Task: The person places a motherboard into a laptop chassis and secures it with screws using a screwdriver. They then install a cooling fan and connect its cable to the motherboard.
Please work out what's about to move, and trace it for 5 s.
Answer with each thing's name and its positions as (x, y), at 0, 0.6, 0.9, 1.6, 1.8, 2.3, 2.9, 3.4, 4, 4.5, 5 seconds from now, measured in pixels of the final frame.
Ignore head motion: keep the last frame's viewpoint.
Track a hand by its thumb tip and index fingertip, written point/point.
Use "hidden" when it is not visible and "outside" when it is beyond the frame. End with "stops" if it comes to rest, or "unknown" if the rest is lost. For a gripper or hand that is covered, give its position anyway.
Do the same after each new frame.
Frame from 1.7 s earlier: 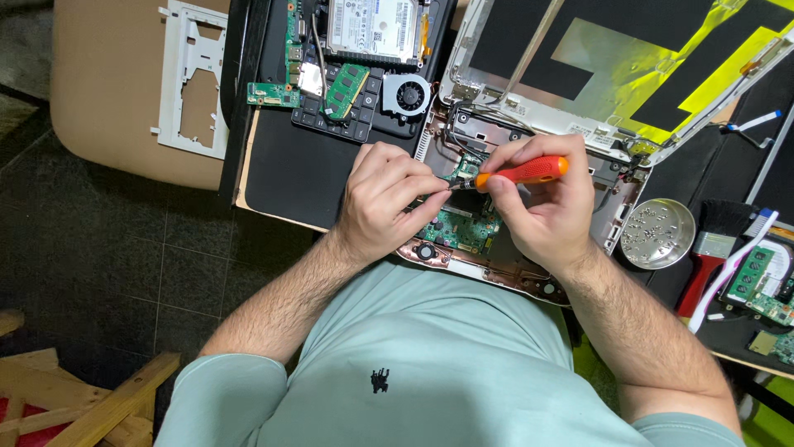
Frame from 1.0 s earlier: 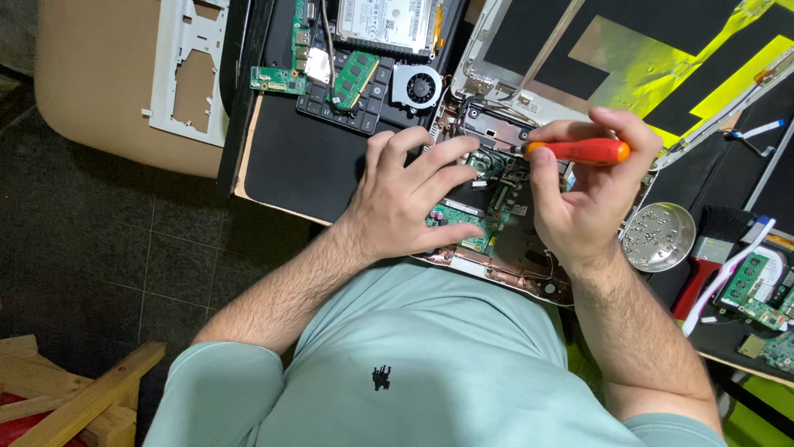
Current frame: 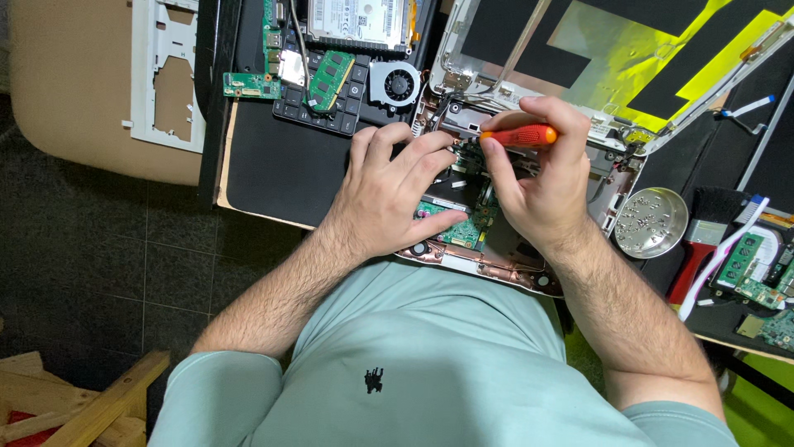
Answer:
right hand: (489, 139)/(527, 109) (480, 142)/(507, 128) (485, 133)/(510, 143) (488, 141)/(493, 130) (537, 176)/(490, 133) (469, 135)/(499, 137) (488, 137)/(505, 135) (476, 146)/(484, 128) (490, 140)/(497, 133) (496, 141)/(489, 132) (488, 144)/(493, 138)

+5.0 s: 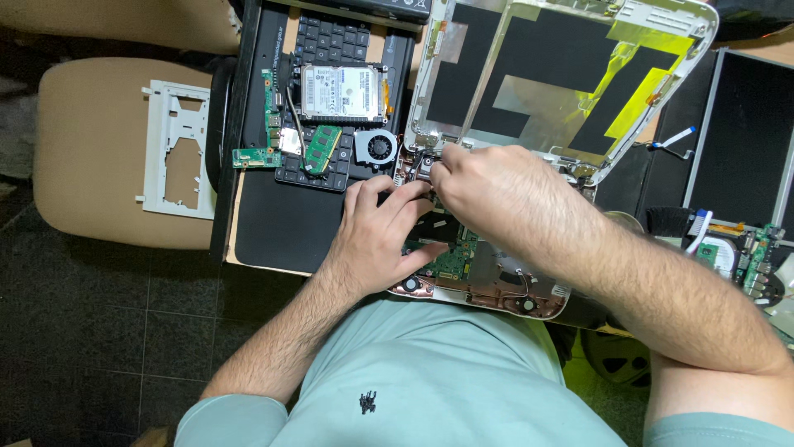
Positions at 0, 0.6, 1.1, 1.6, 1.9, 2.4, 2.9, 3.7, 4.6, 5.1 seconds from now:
orange-red screwdriver: hidden hidden hidden hidden hidden (548, 254) (535, 274) (529, 261) (540, 259) (540, 259)
silver and black cooling fan: (376, 147) (376, 147) (376, 147) (376, 147) (376, 147) (376, 147) (376, 147) (390, 149) (438, 263) (427, 264)
left hand: (445, 245)/(426, 209) (447, 244)/(426, 208) (446, 243)/(426, 208) (444, 242)/(426, 208) (446, 244)/(427, 207) (444, 242)/(426, 202) (450, 233)/(446, 201) (378, 171)/(397, 129) (446, 278)/(461, 242) (441, 282)/(442, 241)
right hand: (456, 189)/(460, 183) (449, 189)/(448, 182) (449, 187)/(447, 179) (447, 186)/(445, 178) (450, 192)/(446, 187) (532, 250)/(545, 251) (523, 267)/(533, 269) (528, 258)/(530, 243) (467, 279)/(460, 265) (455, 266)/(446, 269)

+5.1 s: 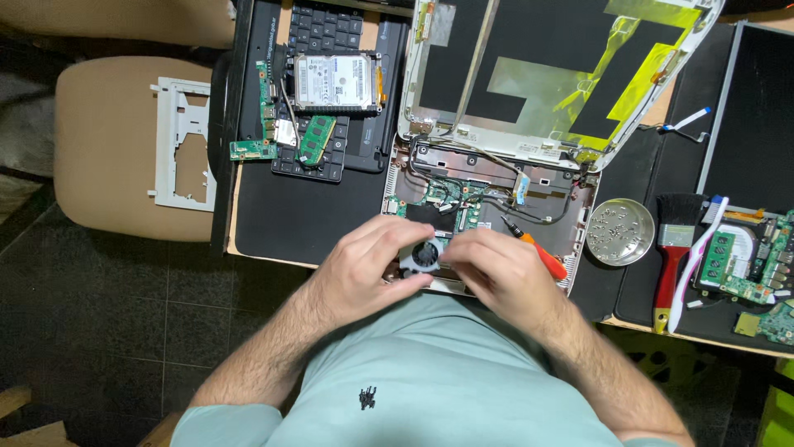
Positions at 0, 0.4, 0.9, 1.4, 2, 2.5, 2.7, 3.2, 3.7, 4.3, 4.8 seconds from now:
silver and black cooling fan: (422, 255) (407, 205) (409, 198) (412, 188) stops
black laptop cable: (481, 197) (450, 184) (438, 178) (445, 162) (443, 165) (442, 166) (442, 168) (441, 167) (438, 167) (438, 169) (448, 174)
left hand: (434, 272)/(434, 231) (412, 222)/(417, 186) (410, 213)/(420, 179) (414, 204)/(419, 180) (416, 199)/(413, 189) (418, 202)/(411, 199) (417, 199)/(412, 195) (416, 201)/(408, 196) (419, 198)/(409, 199) (440, 224)/(426, 201) (444, 243)/(424, 201)
right hand: (451, 257)/(441, 260) (460, 199)/(455, 170) (451, 179)/(457, 175) (459, 170)/(456, 156) (458, 169)/(457, 159) (459, 168)/(453, 158) (457, 171)/(453, 160) (456, 171)/(454, 162) (456, 171)/(453, 161) (455, 174)/(452, 163) (556, 244)/(562, 232)

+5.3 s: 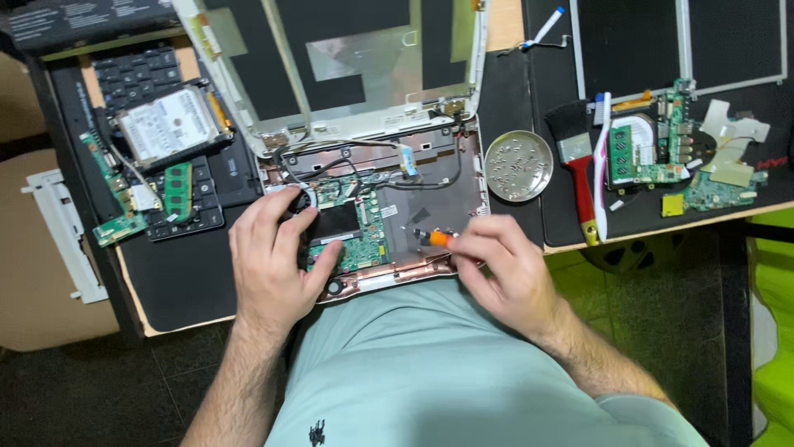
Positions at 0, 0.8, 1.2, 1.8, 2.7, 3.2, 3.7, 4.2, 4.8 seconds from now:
orange-red screwdriver: (447, 241) (582, 180) (571, 177) (543, 172) (329, 161) (321, 182) (318, 188) (315, 195) (316, 183)
silver and black cooling fan: (298, 199) (296, 199) (294, 200) (294, 200) (277, 203) stops
left hand: (340, 240)/(314, 212) (334, 234)/(313, 213) (332, 232)/(312, 213) (329, 236)/(307, 214) (298, 208)/(292, 196) (298, 208)/(297, 209) (296, 209)/(295, 213) (295, 208)/(296, 209) (296, 227)/(281, 216)
right hand: (457, 248)/(447, 243) (584, 173)/(595, 170) (568, 169)/(581, 169) (567, 168)/(575, 155) (319, 158)/(335, 136) (310, 181)/(327, 161) (304, 190)/(318, 173) (301, 203)/(306, 184) (303, 192)/(307, 162)

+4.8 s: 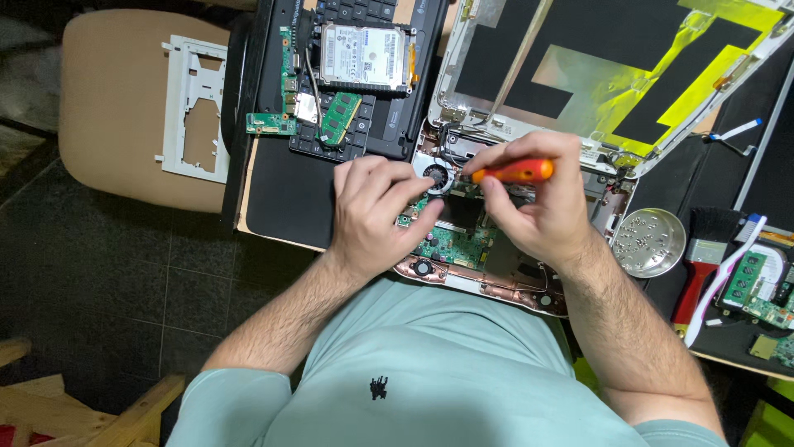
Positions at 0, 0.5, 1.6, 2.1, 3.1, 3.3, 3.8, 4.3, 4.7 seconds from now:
orange-red screwdriver: (506, 173) (452, 135) (451, 138) (450, 138) (437, 133) stops
left hand: (440, 200)/(432, 184) (455, 261)/(437, 192) (456, 247)/(436, 192) (455, 244)/(436, 192) stops
right hand: (479, 174)/(507, 150) (440, 141)/(450, 111) (440, 143)/(446, 116) (439, 141)/(445, 117) (434, 145)/(421, 88) (437, 144)/(430, 87) (428, 139)/(439, 102) (426, 141)/(436, 120) (428, 139)/(439, 115)

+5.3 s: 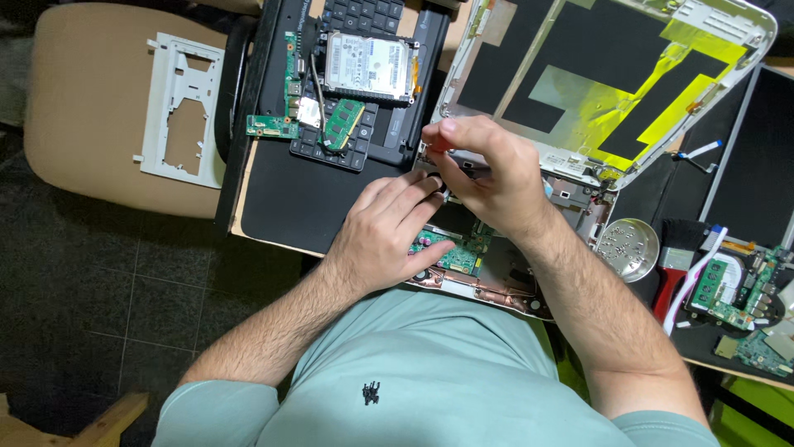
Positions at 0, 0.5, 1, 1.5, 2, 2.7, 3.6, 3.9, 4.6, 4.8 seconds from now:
orange-red screwdriver: (438, 145) (433, 152) (440, 141) (440, 141) (435, 146) (437, 153) (440, 148) (442, 143) (497, 154) (470, 218)
left hand: (456, 242)/(441, 198) (456, 242)/(441, 200) (454, 241)/(440, 199) (453, 241)/(441, 201) (454, 240)/(442, 200) (456, 239)/(443, 199) (455, 240)/(442, 199) (454, 239)/(440, 201) (439, 235)/(424, 205) (440, 240)/(427, 205)
right hand: (432, 152)/(437, 120) (425, 157)/(426, 136) (434, 149)/(447, 118) (433, 146)/(443, 117) (436, 149)/(436, 127) (433, 148)/(439, 134) (438, 144)/(448, 125) (437, 144)/(454, 125) (496, 162)/(488, 113) (466, 213)/(457, 201)

